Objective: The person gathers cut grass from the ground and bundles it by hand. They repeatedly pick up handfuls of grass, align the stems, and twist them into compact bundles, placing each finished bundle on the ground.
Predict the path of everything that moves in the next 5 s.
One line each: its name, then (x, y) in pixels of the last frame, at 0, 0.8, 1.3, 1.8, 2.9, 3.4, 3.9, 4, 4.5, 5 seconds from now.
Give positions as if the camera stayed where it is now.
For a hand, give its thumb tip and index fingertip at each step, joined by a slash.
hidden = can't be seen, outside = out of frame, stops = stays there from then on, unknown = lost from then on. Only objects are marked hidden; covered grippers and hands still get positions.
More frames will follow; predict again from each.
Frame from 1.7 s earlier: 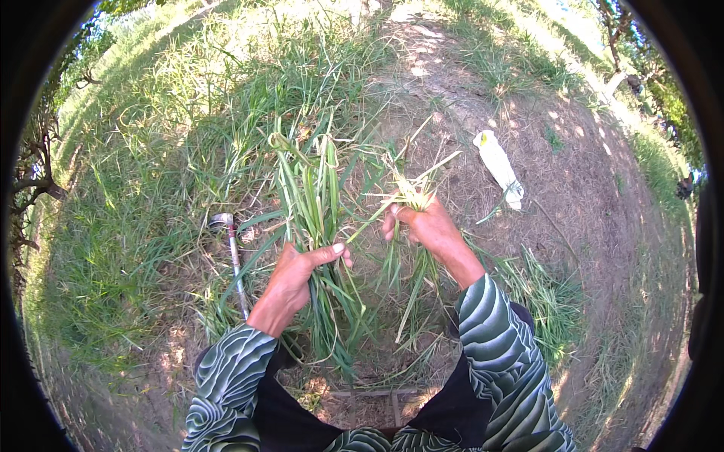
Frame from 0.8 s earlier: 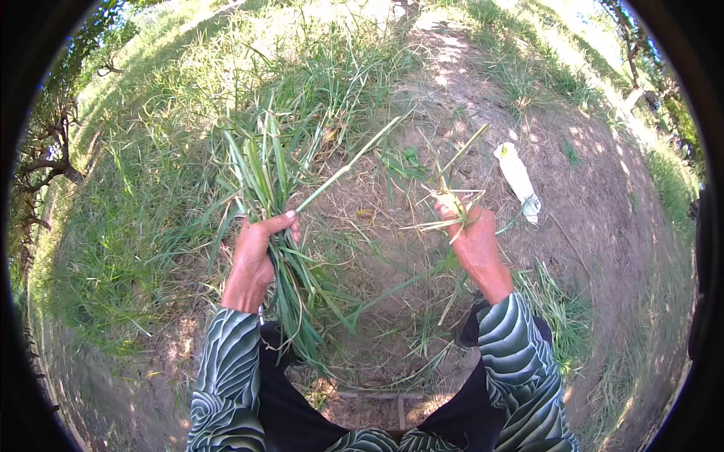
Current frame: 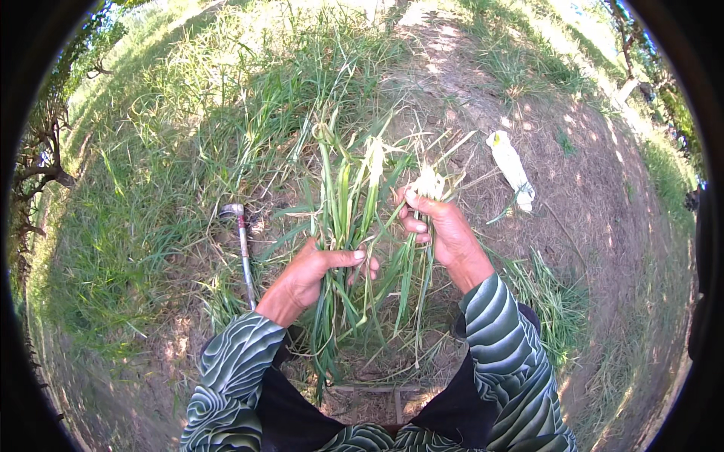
thick bunch of green grass: (340, 243) (348, 252) (347, 248) (369, 256) (341, 233) (334, 231) (318, 224) (321, 226) (342, 238) (344, 239)
thin bunch of grass stalks: (420, 215) (465, 198) (468, 190) (475, 189) (456, 222) (395, 272) (499, 215) (489, 218) (393, 262) (395, 262)
left hand: (365, 253)/(366, 245) (371, 268)/(371, 252) (370, 260)/(363, 249) (395, 277)/(391, 258) (357, 240)/(345, 235) (346, 237)/(342, 235) (336, 223)/(332, 215) (339, 225)/(334, 215) (366, 244)/(362, 230) (363, 247)/(360, 236)
right hand: (410, 193)/(402, 198) (461, 161)/(449, 163) (453, 165)/(454, 168) (463, 162)/(466, 170) (432, 213)/(431, 211) (379, 268)/(374, 253) (495, 184)/(493, 177) (472, 195)/(468, 189) (365, 259)/(366, 253) (373, 260)/(370, 250)

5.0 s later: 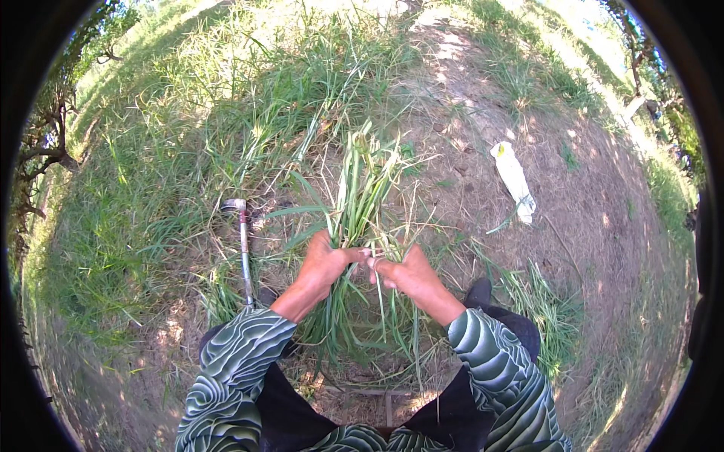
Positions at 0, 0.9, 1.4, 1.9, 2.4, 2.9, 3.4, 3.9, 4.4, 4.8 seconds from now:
thick bunch of green grass: (347, 241) (279, 210) (311, 215) (328, 227) (329, 232) (334, 234) (355, 259) (321, 233) (339, 232) (338, 234)
thin bunch of grass stalks: (396, 267) (422, 257) (409, 256) (409, 260) (402, 264) (409, 251) (434, 214) (414, 227) (423, 231) (388, 251)
left hand: (366, 250)/(363, 239) (300, 218)/(302, 203) (332, 226)/(331, 208) (340, 245)/(338, 226) (334, 249)/(337, 230) (344, 252)/(343, 239) (368, 279)/(364, 265) (348, 244)/(340, 226) (364, 240)/(354, 222) (360, 242)/(357, 228)
right hand: (374, 263)/(372, 253) (401, 255)/(389, 256) (383, 256)/(381, 253) (386, 260)/(378, 256) (380, 264)/(377, 271) (399, 251)/(402, 248) (418, 207)/(419, 206) (396, 210)/(391, 207) (402, 209)/(398, 226) (364, 249)/(364, 240)

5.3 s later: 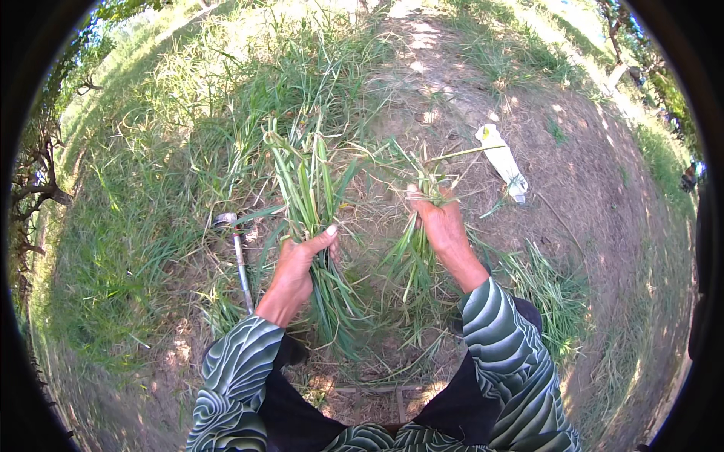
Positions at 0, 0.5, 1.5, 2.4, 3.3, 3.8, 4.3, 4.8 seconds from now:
thick bunch of green grass: (312, 235) (320, 233) (348, 248) (219, 230) (324, 242) (297, 241) (300, 238) (331, 243)
thin bunch of grass stalks: (424, 211) (449, 209) (434, 214) (472, 204) (389, 235) (410, 212) (399, 228) (390, 234)
left hand: (335, 229)/(332, 235) (341, 235)/(343, 233) (364, 259)/(364, 249) (215, 195)/(212, 203) (346, 247)/(340, 243) (321, 242)/(314, 240) (320, 237)/(318, 235) (351, 244)/(348, 237)
right hand: (408, 190)/(410, 196) (446, 175)/(438, 194) (409, 187)/(417, 186) (462, 173)/(463, 177) (362, 226)/(363, 220) (399, 205)/(401, 206) (377, 206)/(377, 208) (368, 215)/(370, 215)

